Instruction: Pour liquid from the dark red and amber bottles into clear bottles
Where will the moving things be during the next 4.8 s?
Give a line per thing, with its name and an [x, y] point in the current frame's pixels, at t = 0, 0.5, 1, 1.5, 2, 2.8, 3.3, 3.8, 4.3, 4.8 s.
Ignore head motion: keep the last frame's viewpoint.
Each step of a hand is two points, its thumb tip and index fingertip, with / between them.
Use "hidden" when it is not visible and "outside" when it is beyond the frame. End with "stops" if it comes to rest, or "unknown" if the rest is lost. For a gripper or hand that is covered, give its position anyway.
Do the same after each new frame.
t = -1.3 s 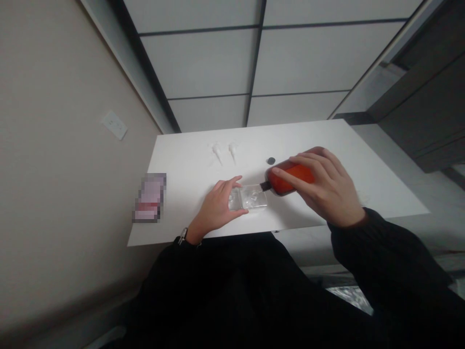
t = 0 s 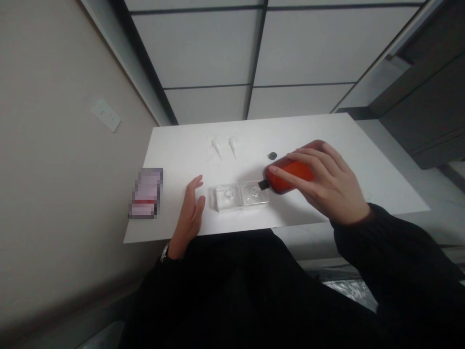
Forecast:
dark red bottle: [291, 173] [289, 173] [288, 171] [287, 170] [283, 170] [282, 167] [284, 157] [289, 161] [295, 180] [291, 181]
left hand: [204, 197]/[202, 177] [203, 204]/[205, 183] [203, 205]/[207, 184] [202, 206]/[208, 185] [203, 206]/[209, 185] [202, 207]/[209, 186] [203, 207]/[209, 185] [203, 205]/[209, 185] [227, 206]/[218, 179] [247, 204]/[247, 175]
right hand: [297, 176]/[270, 167] [296, 177]/[267, 169] [299, 176]/[266, 170] [296, 175]/[263, 170] [291, 175]/[259, 173] [286, 175]/[247, 180] [273, 181]/[243, 187] [276, 182]/[243, 185] [286, 193]/[291, 165] [277, 193]/[293, 165]

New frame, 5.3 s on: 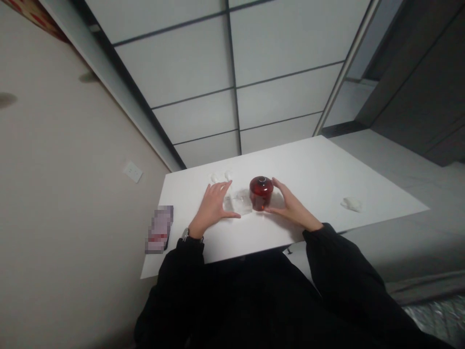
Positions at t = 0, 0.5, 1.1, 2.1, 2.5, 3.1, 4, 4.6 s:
white pump dispenser top: [213, 179] [213, 179] [213, 179] [213, 179] [213, 179] [208, 173] [215, 193] [217, 199]
clear square bottle: [229, 204] [220, 208] stops
left hand: [239, 212]/[231, 183] [196, 182]/[192, 176] [206, 188]/[207, 184] [210, 192]/[212, 188] [209, 191]/[210, 187] [215, 172]/[211, 168] [220, 195]/[215, 189] [224, 206]/[216, 187]

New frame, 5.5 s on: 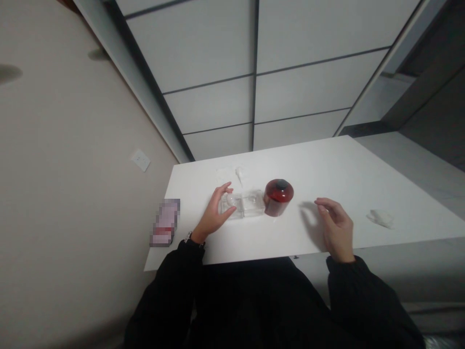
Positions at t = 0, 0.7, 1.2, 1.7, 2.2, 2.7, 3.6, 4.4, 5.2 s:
white pump dispenser top: [238, 174] [238, 174] [238, 174] [238, 174] [238, 174] [238, 174] [249, 174] [253, 192] [254, 194]
left hand: [234, 207]/[230, 183] [239, 211]/[216, 176] [239, 211]/[217, 176] [240, 210]/[220, 178] [233, 205]/[234, 197] [215, 188]/[213, 174] [252, 178]/[250, 166] [252, 200]/[261, 183] [253, 202]/[261, 176]

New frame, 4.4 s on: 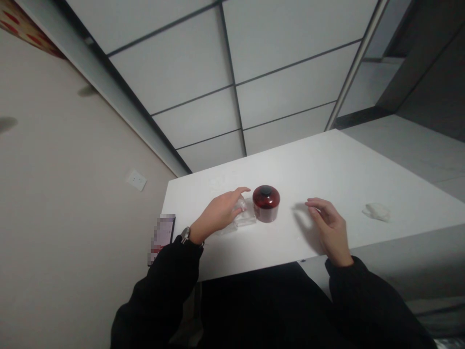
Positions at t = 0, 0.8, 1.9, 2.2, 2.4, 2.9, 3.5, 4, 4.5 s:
left hand: [242, 210]/[249, 192] [243, 212]/[248, 185] [243, 211]/[248, 176] [243, 213]/[248, 178] [239, 212]/[249, 182] [244, 208]/[239, 203] [242, 210]/[242, 205] [235, 228]/[224, 197] [231, 228]/[225, 209]
right hand: [309, 207]/[307, 206] [308, 207]/[306, 206] [309, 207]/[306, 206] [309, 207]/[306, 206] [309, 207]/[306, 206] [308, 208]/[306, 207] [308, 207]/[306, 206] [295, 213]/[292, 206] [269, 220]/[272, 198]

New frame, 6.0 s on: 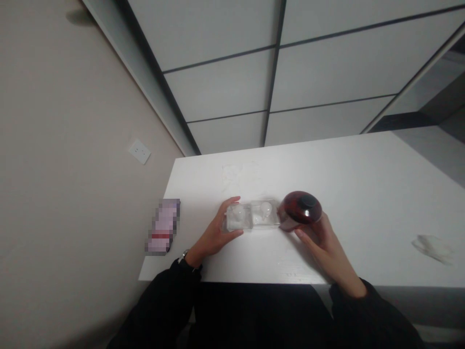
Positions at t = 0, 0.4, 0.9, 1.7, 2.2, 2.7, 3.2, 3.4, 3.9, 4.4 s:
white pump dispenser top: [236, 212] [234, 212] [230, 203] [230, 177] stops
left hand: [244, 232]/[238, 206] [240, 223]/[235, 199] [235, 210]/[231, 197] [235, 175]/[235, 166] [269, 229]/[269, 207] [268, 230]/[266, 205] [266, 231]/[260, 207] [267, 231]/[266, 201] [268, 232]/[263, 205] [269, 220]/[277, 203]

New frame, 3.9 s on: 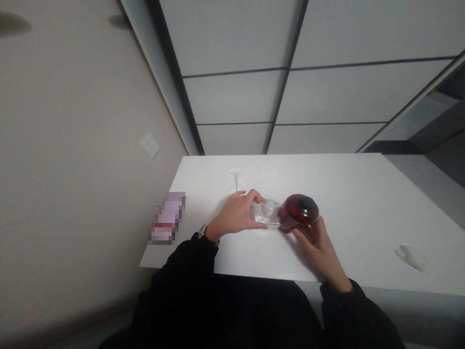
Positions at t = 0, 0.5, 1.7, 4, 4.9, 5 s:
dark red bottle: [299, 213] [298, 214] [297, 214] [309, 232] [311, 219] [311, 218]
black bottle cap: [307, 204] [307, 202] [306, 204] [320, 217] [287, 187] [287, 190]
white pump dispenser top: [267, 208] [270, 208] [258, 180] [248, 182] hidden hidden
left hand: [268, 229]/[265, 204] [271, 218]/[279, 202] [263, 180]/[260, 165] [327, 221]/[322, 215] [284, 191]/[292, 193] [285, 191]/[296, 193]
right hand: [293, 228]/[299, 209] [293, 230]/[300, 209] [293, 231]/[298, 210] [288, 236]/[299, 222] [296, 226]/[313, 207] [296, 225]/[313, 207]

